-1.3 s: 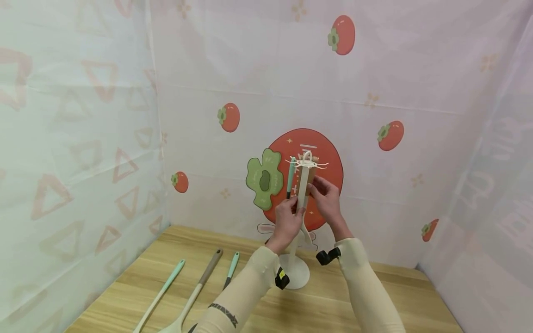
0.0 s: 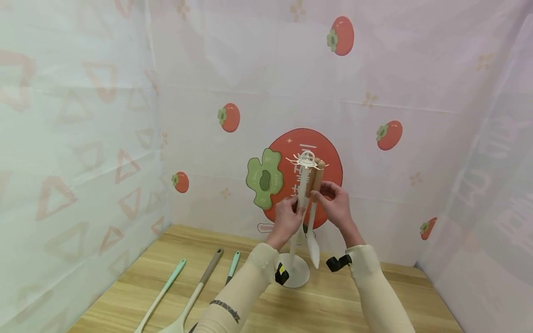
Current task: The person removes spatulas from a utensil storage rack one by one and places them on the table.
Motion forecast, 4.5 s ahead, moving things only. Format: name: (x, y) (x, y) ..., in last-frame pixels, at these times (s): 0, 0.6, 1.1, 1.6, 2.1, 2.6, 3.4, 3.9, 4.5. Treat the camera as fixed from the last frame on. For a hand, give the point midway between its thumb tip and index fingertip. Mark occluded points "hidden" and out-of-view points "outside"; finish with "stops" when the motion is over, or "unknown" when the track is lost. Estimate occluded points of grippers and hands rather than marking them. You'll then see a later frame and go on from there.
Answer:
white spatula with wooden handle: (313, 212) (315, 216) (320, 214) (324, 214) (328, 215) (334, 226) (343, 250) (349, 268) (357, 283)
right hand: (311, 188) (313, 189) (318, 185) (320, 184) (327, 185) (333, 192) (340, 211) (345, 227) (351, 244)

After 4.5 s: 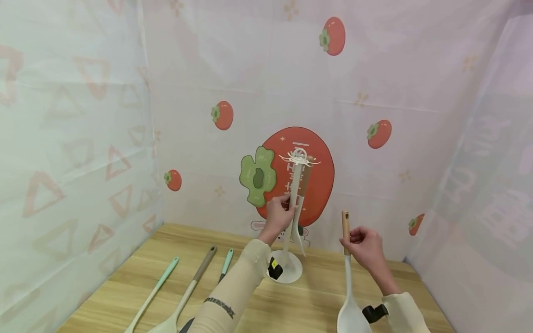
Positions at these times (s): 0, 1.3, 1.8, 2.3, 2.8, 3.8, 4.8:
white spatula with wooden handle: (348, 277) (349, 294) (347, 298) (344, 302) (342, 304) stops
right hand: (342, 240) (344, 265) (341, 272) (337, 278) (337, 285) (334, 292) (324, 244)

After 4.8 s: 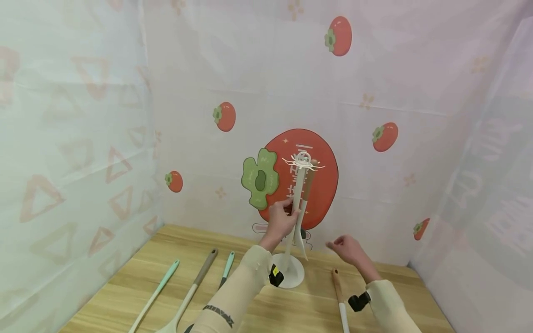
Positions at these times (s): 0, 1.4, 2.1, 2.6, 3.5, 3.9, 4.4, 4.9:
white spoon with wooden handle: (302, 208) (304, 212) (312, 217) (313, 218) (322, 218) (325, 220) (330, 225) (333, 231)
right hand: (327, 249) (306, 184) (311, 188) (312, 185) (318, 182) (321, 183) (324, 186) (328, 192)

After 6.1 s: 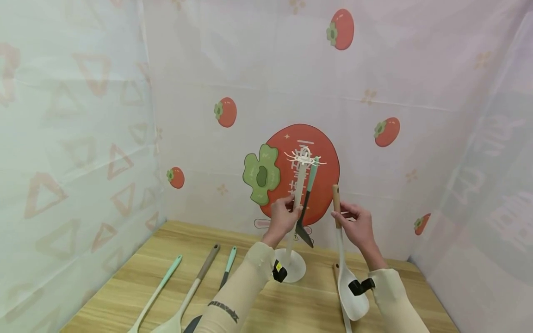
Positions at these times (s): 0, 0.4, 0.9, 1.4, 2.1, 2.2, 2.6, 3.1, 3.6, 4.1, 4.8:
white spoon with wooden handle: (341, 249) (350, 260) (359, 270) (367, 279) (378, 289) (380, 291) (380, 297) (380, 302) (380, 305) (379, 307) (377, 309)
right hand: (332, 208) (341, 216) (348, 226) (356, 237) (367, 255) (368, 257) (368, 266) (368, 275) (368, 279) (367, 285) (365, 287)

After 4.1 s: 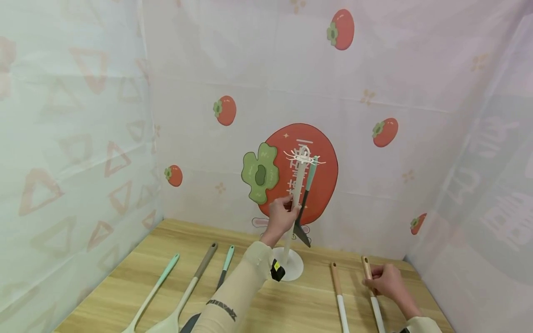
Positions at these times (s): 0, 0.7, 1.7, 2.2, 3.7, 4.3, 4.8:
right hand: (364, 283) (361, 286) (362, 288) (360, 290) (362, 253) (342, 230) (329, 204)

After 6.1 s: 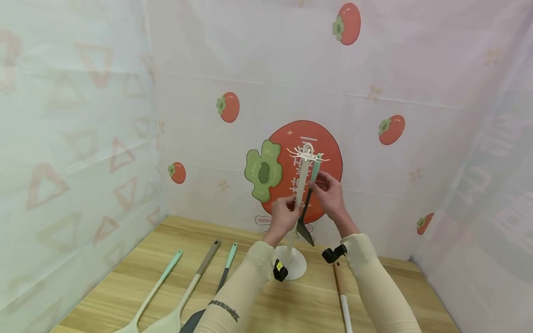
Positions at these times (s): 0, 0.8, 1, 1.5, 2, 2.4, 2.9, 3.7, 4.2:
dark gray spatula with mint handle: (308, 198) (314, 204) (315, 207) (316, 209) (319, 205) (322, 205) (326, 206) (341, 208) (354, 214)
right hand: (308, 177) (313, 182) (314, 183) (315, 183) (319, 180) (322, 179) (327, 178) (345, 181) (358, 187)

